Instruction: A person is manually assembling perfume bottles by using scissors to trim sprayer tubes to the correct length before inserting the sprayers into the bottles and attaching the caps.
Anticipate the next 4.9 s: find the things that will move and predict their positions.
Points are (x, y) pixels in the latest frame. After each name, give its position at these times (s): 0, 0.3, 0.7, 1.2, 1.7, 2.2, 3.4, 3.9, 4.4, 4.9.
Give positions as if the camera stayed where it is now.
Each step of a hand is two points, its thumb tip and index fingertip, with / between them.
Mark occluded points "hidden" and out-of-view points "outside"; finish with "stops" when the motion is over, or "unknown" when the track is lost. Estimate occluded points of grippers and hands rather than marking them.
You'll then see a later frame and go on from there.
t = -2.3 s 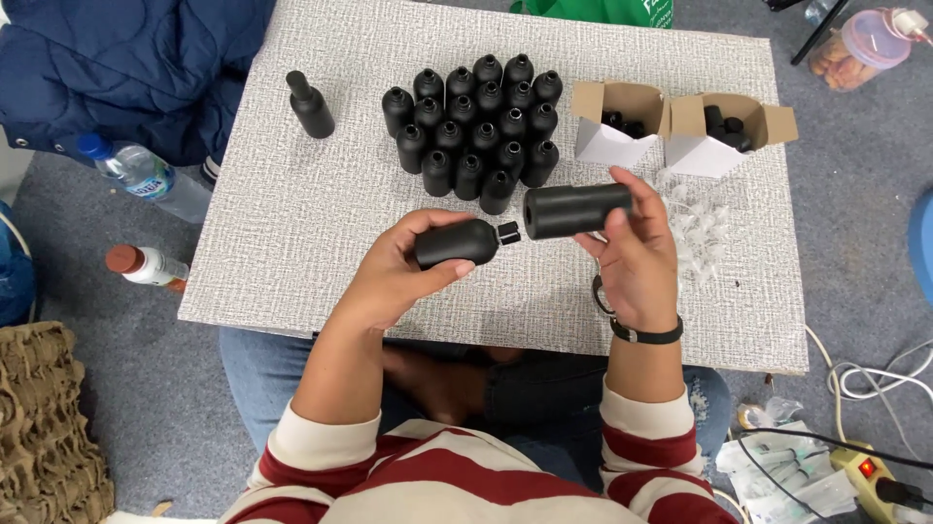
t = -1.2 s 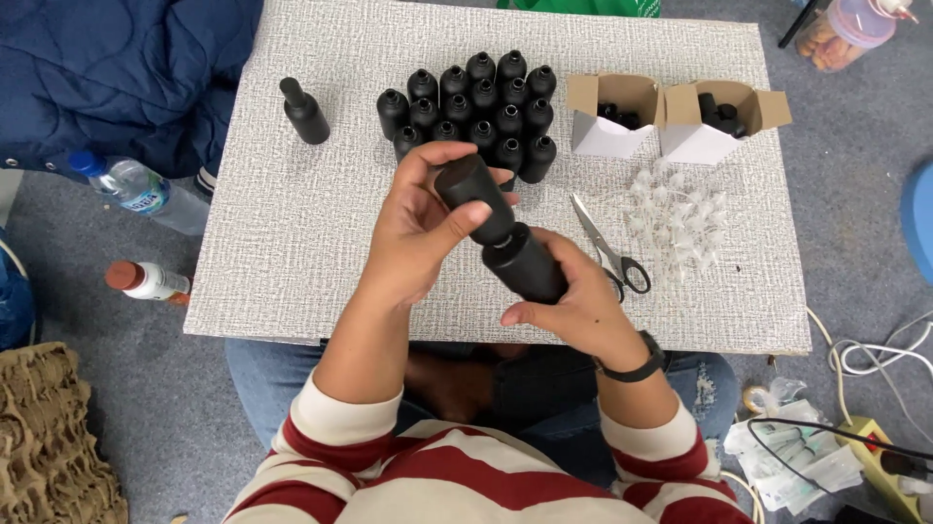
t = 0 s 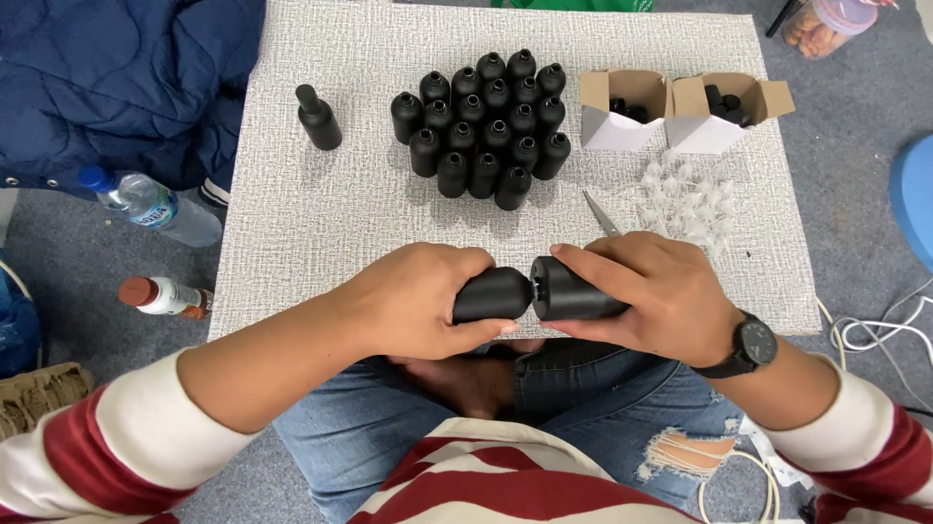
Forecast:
black perfume bottle: (490, 297) (496, 300) (497, 298) (500, 297) (496, 302) (498, 306) (502, 323) (507, 334) (495, 287) (510, 281)
black cylindrical pressing tool: (580, 288) (583, 295) (584, 295) (587, 296) (584, 302) (584, 306) (600, 322) (601, 333) (590, 293) (548, 248)
left hand: (503, 327)/(489, 278) (508, 334)/(491, 282) (506, 337)/(476, 297) (515, 341)/(477, 293) (505, 338)/(478, 296) (513, 340)/(477, 293) (520, 360)/(495, 313) (515, 372)/(500, 319) (495, 314)/(486, 279) (496, 279)/(530, 268)
right hand: (555, 318)/(557, 256) (561, 322)/(562, 260) (561, 322)/(570, 257) (558, 331)/(570, 259) (558, 346)/(557, 266) (556, 350)/(548, 303) (572, 358)/(580, 283) (571, 379)/(574, 296) (581, 323)/(559, 286) (551, 268)/(549, 224)

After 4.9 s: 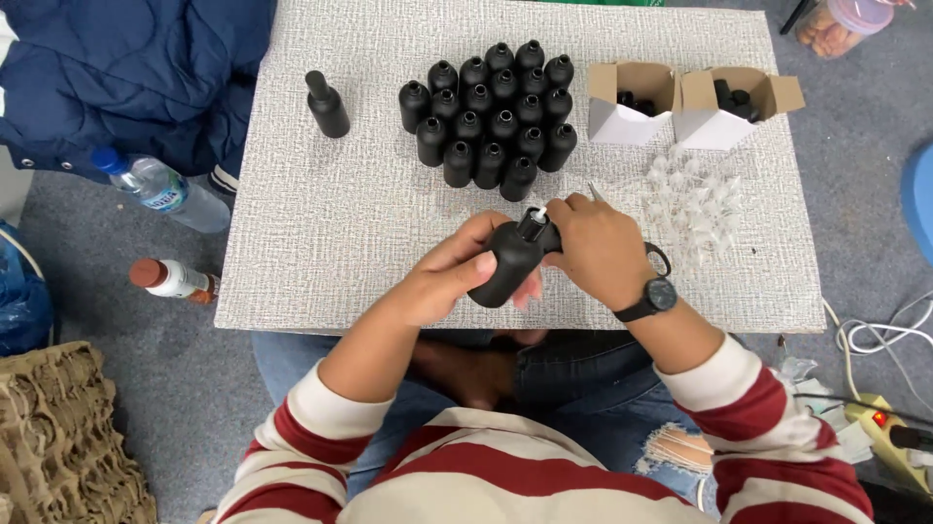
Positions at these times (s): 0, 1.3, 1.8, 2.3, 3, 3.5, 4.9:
black perfume bottle: (507, 262) (532, 235) (545, 253) (539, 269) (495, 243) (484, 246) (513, 294)
black cylindrical pressing tool: (550, 237) hidden (568, 233) (568, 233) (568, 233) (626, 241) (566, 202)
left hand: (493, 259)/(527, 250) (519, 231)/(534, 218) (522, 225)/(557, 203) (536, 229)/(544, 216) (508, 249)/(508, 205) (515, 278)/(484, 218) (523, 274)/(526, 304)
right hand: (552, 258)/(551, 213) (554, 267)/(564, 204) (557, 276)/(570, 230) (550, 296)/(549, 247) (537, 231)/(595, 189) (681, 229)/(666, 209) (563, 155)/(575, 137)

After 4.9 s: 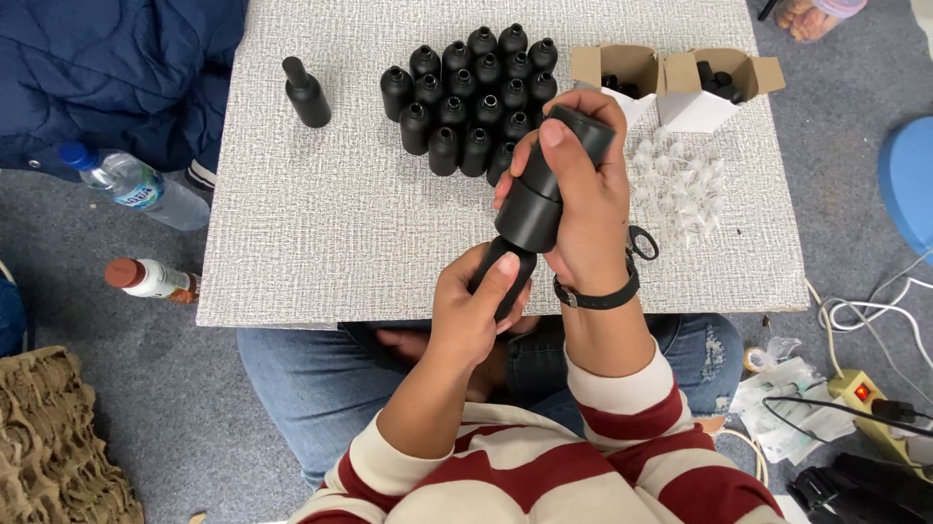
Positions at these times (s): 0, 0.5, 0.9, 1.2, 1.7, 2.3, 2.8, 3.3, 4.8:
black perfume bottle: (501, 277) (471, 237) (474, 224) (496, 239) (499, 243) (499, 187) (487, 182) (511, 166) (529, 194)
black cylindrical pressing tool: (553, 179) (638, 162) (550, 195) stops
left hand: (511, 256)/(515, 287) (494, 253)/(483, 233) (484, 254)/(482, 213) (508, 271)/(501, 209) (499, 276)/(475, 211) (477, 214)/(474, 143) (472, 214)/(467, 155) (490, 208)/(498, 145) (525, 167)/(528, 143)
right hand: (548, 128)/(559, 111) (693, 151)/(697, 117) (524, 203)/(573, 161) (567, 226)/(561, 182) (560, 263)/(567, 237) (564, 219)/(572, 188) (546, 202)/(552, 172) (576, 167)/(572, 141) (533, 214)/(558, 159)

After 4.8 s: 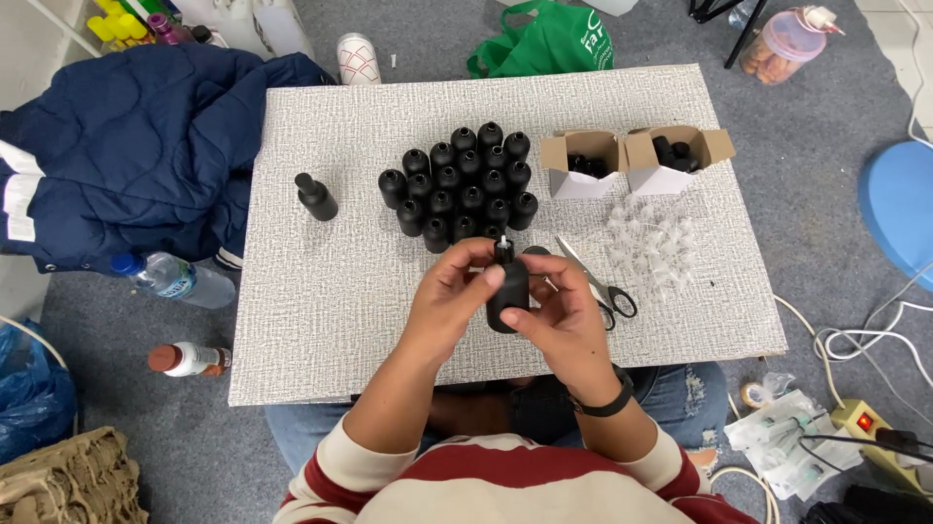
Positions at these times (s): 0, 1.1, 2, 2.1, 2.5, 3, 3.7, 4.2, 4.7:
black perfume bottle: (506, 291) (461, 289) (447, 295) (447, 295) (448, 295) (450, 296) (428, 293) (409, 278) (448, 304)
left hand: (500, 272)/(502, 248) (479, 297)/(462, 277) (425, 286)/(425, 270) (427, 286)/(428, 271) (429, 284)/(429, 271) (431, 285)/(432, 272) (413, 273)/(424, 277) (408, 270)/(411, 256) (440, 307)/(447, 288)
right hand: (510, 309)/(528, 259) (584, 146)/(585, 149) (578, 164)/(574, 150) (575, 164)/(571, 147) (588, 155)/(574, 144) (580, 160)/(576, 157) (581, 164)/(592, 150) (579, 170)/(582, 145) (584, 164)/(577, 159)

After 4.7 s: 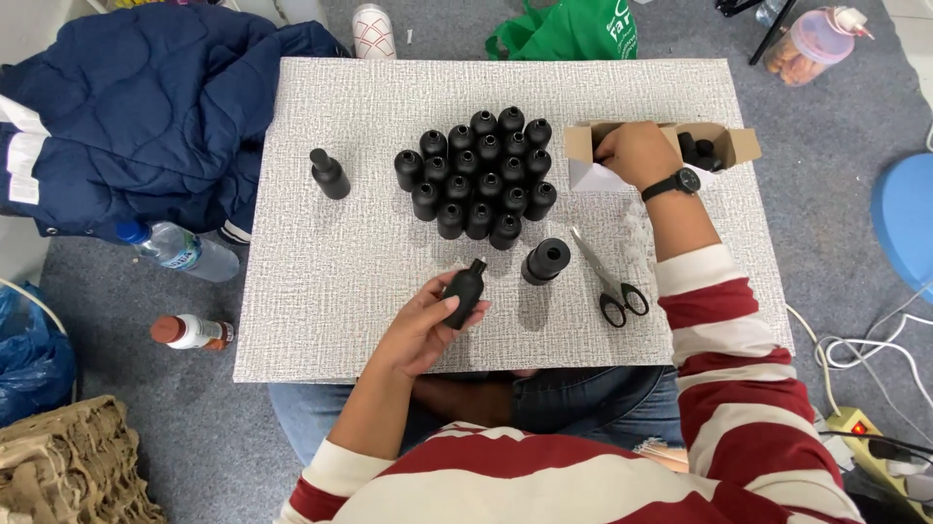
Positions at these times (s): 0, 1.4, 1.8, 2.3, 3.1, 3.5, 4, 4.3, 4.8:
black perfume bottle: (462, 295) (477, 287) (480, 287) (478, 287) (475, 241) (474, 248) (475, 250) (471, 251) (482, 247)
small black spray nozzle: hidden hidden hidden hidden (531, 248) (516, 250) (500, 252) (496, 254) (506, 252)
small black bottle cap: hidden hidden hidden (614, 147) (528, 245) (521, 257) (533, 246) (621, 152) hidden
left hand: (455, 298)/(462, 279) (494, 302)/(475, 276) (494, 302)/(473, 275) (494, 301)/(471, 275) (446, 218)/(501, 216) (448, 234)/(496, 232) (449, 233)/(498, 232) (447, 235)/(494, 233) (460, 234)/(504, 233)
right hand: (604, 160)/(597, 153) (599, 145)/(598, 153) (598, 151)/(595, 154) (611, 134)/(606, 126) (528, 259)/(524, 226) (516, 266)/(526, 243) (526, 258)/(539, 246) (616, 158)/(632, 141) (519, 252)/(522, 227)

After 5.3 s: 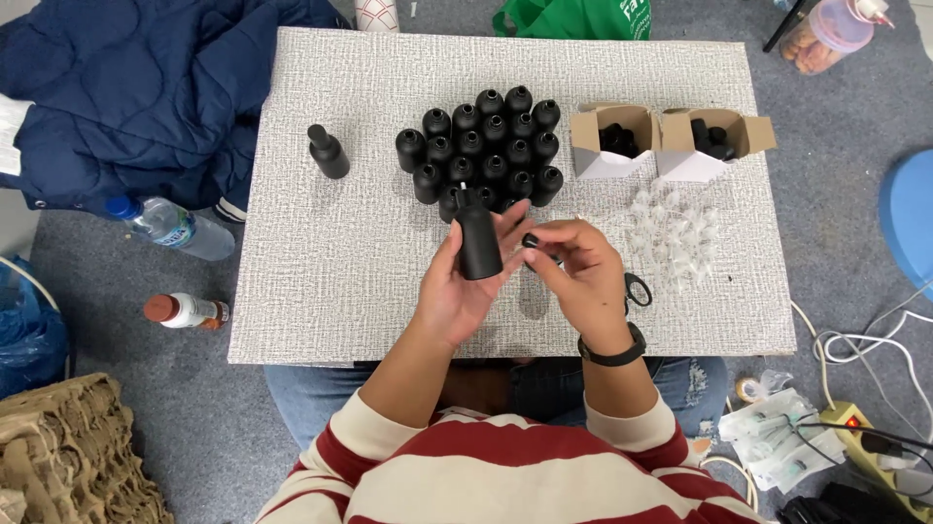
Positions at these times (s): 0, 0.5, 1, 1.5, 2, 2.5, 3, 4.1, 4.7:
black perfume bottle: (477, 239) (472, 249) (476, 258) (482, 263) (485, 260) (486, 258) (491, 260) (490, 260) (483, 260)
small black spray nozzle: (531, 242) (561, 252) (562, 237) (560, 244) (560, 241) (558, 241) (557, 242) (552, 243) (565, 241)
left hand: (456, 222)/(505, 217) (496, 273)/(467, 222) (502, 281)/(480, 231) (510, 287)/(491, 236) (515, 282)/(495, 228) (516, 278)/(494, 230) (521, 279)/(498, 232) (520, 280)/(497, 236) (512, 278)/(490, 234)
right hand: (528, 254)/(537, 234) (568, 265)/(563, 240) (570, 247)/(569, 220) (575, 248)/(566, 228) (572, 247)/(568, 227) (567, 248)/(566, 230) (566, 250)/(567, 232) (556, 253)/(560, 236) (573, 247)/(569, 228)

